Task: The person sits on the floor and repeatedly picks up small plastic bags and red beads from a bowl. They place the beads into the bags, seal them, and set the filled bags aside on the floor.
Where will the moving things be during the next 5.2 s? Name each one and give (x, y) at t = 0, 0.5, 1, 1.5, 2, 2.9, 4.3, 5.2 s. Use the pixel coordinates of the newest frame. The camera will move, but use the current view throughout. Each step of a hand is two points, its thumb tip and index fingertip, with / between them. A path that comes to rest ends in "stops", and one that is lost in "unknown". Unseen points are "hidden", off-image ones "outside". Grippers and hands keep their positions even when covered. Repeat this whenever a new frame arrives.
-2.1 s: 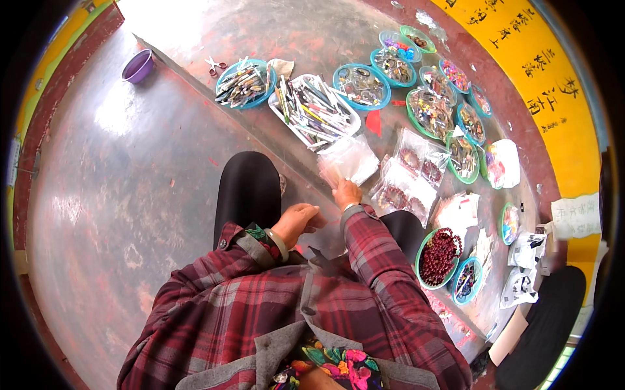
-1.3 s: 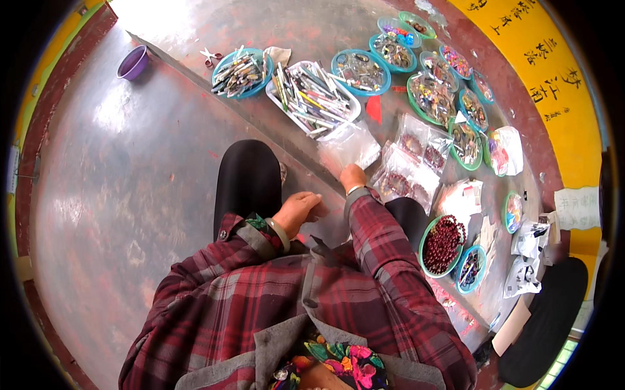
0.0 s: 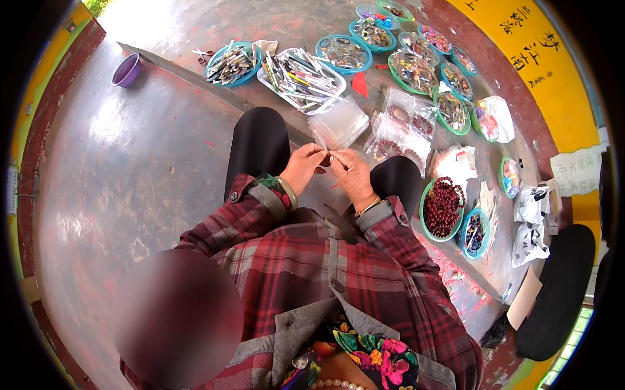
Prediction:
clear plastic zip bag: (323, 148) (323, 152) (325, 150) (323, 149) (320, 155) (322, 163) (326, 168) (333, 172)
left hand: (324, 151)/(327, 154) (323, 155)/(327, 157) (323, 156)/(325, 156) (322, 156)/(322, 157) (319, 157)/(320, 156) (311, 162)/(314, 157) (317, 164)/(317, 161) (321, 167)/(321, 167)
right hand: (332, 159)/(331, 152) (334, 156)/(330, 156) (333, 157)/(329, 158) (329, 160)/(327, 162) (331, 159)/(329, 160) (333, 160)/(333, 156) (406, 154)/(407, 150) (443, 187)/(445, 186)

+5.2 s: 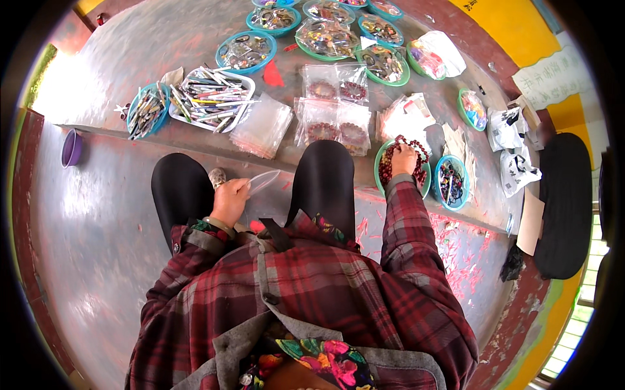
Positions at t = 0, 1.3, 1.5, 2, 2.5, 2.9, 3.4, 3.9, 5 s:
clear plastic zip bag: (262, 183) (268, 191) (266, 197) (261, 191) (255, 196) (245, 178) (251, 172) (260, 177) (268, 162)
dark red bead bracelet: (414, 149) (272, 184) (271, 187) (263, 194) (266, 207) (257, 190) (263, 187) (266, 195) (284, 172)
left hand: (247, 185)/(248, 184) (254, 187)/(259, 181) (255, 188)/(260, 185) (250, 184)/(256, 185) (222, 181)/(236, 182) (212, 167)/(247, 165) (242, 186)/(255, 174) (244, 188)/(258, 176) (216, 168)/(224, 155)
right hand: (395, 147)/(399, 145) (284, 185)/(274, 176) (277, 192)/(271, 181) (276, 183)/(266, 170) (276, 215)/(261, 193) (265, 184)/(257, 177) (274, 167)/(265, 162) (298, 139)/(282, 141) (296, 164)/(290, 158)

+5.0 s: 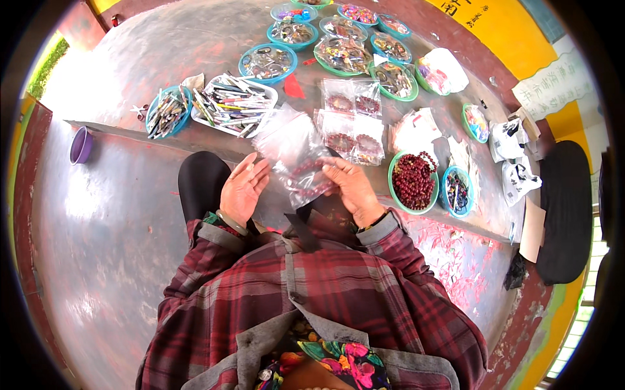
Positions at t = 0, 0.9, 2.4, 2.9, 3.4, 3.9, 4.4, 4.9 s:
clear plastic zip bag: (301, 164) (340, 136) (340, 131) stops
dark red bead bracelet: (311, 175) (341, 143) stops
left hand: (249, 167)/(255, 156) (262, 172)/(272, 167) (229, 134)/(235, 130) (231, 136)/(238, 134) (232, 135)/(239, 134) (235, 134)/(242, 134) (237, 135)/(244, 135) (251, 138)/(257, 140)
right hand: (327, 167)/(320, 161) (353, 136)/(351, 136) (277, 140)/(281, 139) (278, 155)/(281, 154) (265, 150)/(282, 149) (285, 143)/(289, 145) (286, 145)/(293, 146) (286, 133)/(289, 133)

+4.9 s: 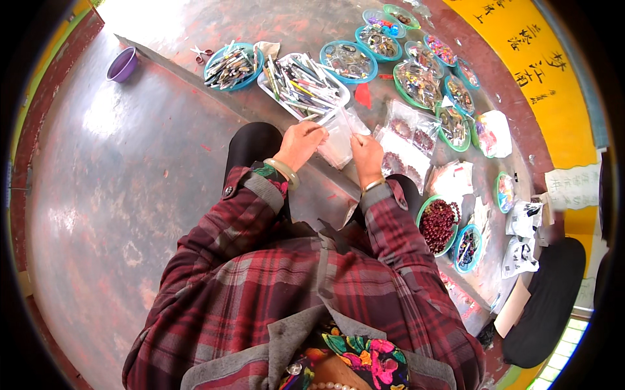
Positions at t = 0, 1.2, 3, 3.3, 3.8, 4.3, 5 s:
clear plastic zip bag: (350, 128) (348, 154) (352, 157) (352, 160) (343, 163) (345, 174) (342, 177)
left hand: (325, 131)/(327, 135) (349, 159)/(353, 162) (349, 166)/(348, 167) (344, 163)/(343, 163) (337, 159)/(333, 147) (332, 167)/(334, 165) (335, 167)/(337, 164)
right hand: (353, 139)/(354, 140) (357, 170)/(354, 167) (357, 169)/(352, 169) (363, 165)/(358, 166) (350, 169)/(352, 168) (356, 169)/(358, 168) (352, 170)/(352, 168)

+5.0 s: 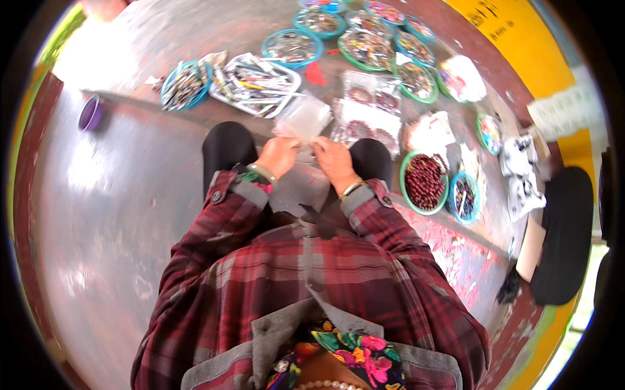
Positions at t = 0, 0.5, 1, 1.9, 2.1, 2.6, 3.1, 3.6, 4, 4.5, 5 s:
clear plastic zip bag: (306, 156) (303, 150) (308, 160) (315, 159) (317, 161) (319, 155) (317, 157) (315, 157) (314, 164) (313, 161) (311, 152)
dark red bead bracelet: hidden hidden (438, 161) (431, 168) (433, 172) (413, 154) (315, 154) (323, 156) (317, 160) (313, 171) (313, 169)
left hand: (295, 148)/(296, 145) (293, 146)/(292, 145) (296, 149)/(294, 148) (304, 149)/(300, 151) (304, 148)/(301, 149) (301, 147)/(300, 148) (302, 151)/(302, 156) (305, 152)/(304, 156) (308, 154)/(305, 157) (306, 151)/(306, 154) (284, 126)/(296, 131)
right hand: (313, 147)/(313, 144) (319, 140)/(320, 133) (427, 163)/(432, 160) (434, 170)/(437, 170) (437, 176)/(439, 174) (418, 157)/(416, 150) (329, 150)/(324, 139) (332, 154)/(327, 144) (326, 160)/(321, 153) (332, 151)/(326, 142) (324, 176)/(315, 157)

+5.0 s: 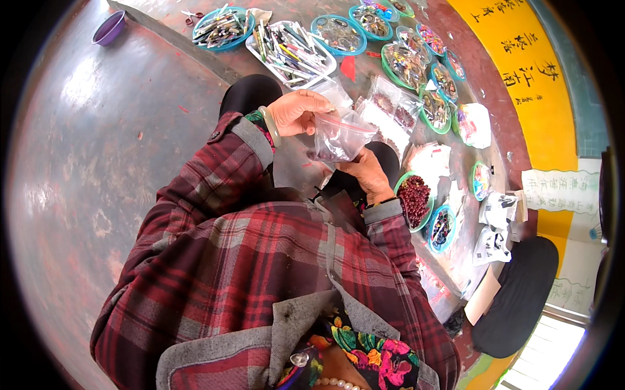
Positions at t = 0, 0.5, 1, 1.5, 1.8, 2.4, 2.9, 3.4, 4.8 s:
clear plastic zip bag: (341, 136) (348, 125) (341, 129) (353, 116) (390, 118) (428, 107) (408, 110) stops
dark red bead bracelet: (336, 153) (344, 141) (336, 147) (352, 131) (393, 130) (430, 114) (404, 117) stops
left hand: (328, 102)/(336, 112) (338, 118)/(346, 121) (331, 133)/(341, 126) (332, 121)/(339, 114) (328, 120)/(333, 123) (333, 125)/(338, 131) (338, 127)/(341, 134) (337, 127)/(341, 134) (291, 80)/(294, 94)
right hand: (340, 164)/(336, 143) (355, 140)/(353, 127) (350, 146)/(347, 134) (360, 138)/(359, 133) (397, 136)/(396, 133) (432, 124)/(431, 123) (409, 128)/(406, 127) (413, 128)/(413, 129) (313, 117)/(315, 121)

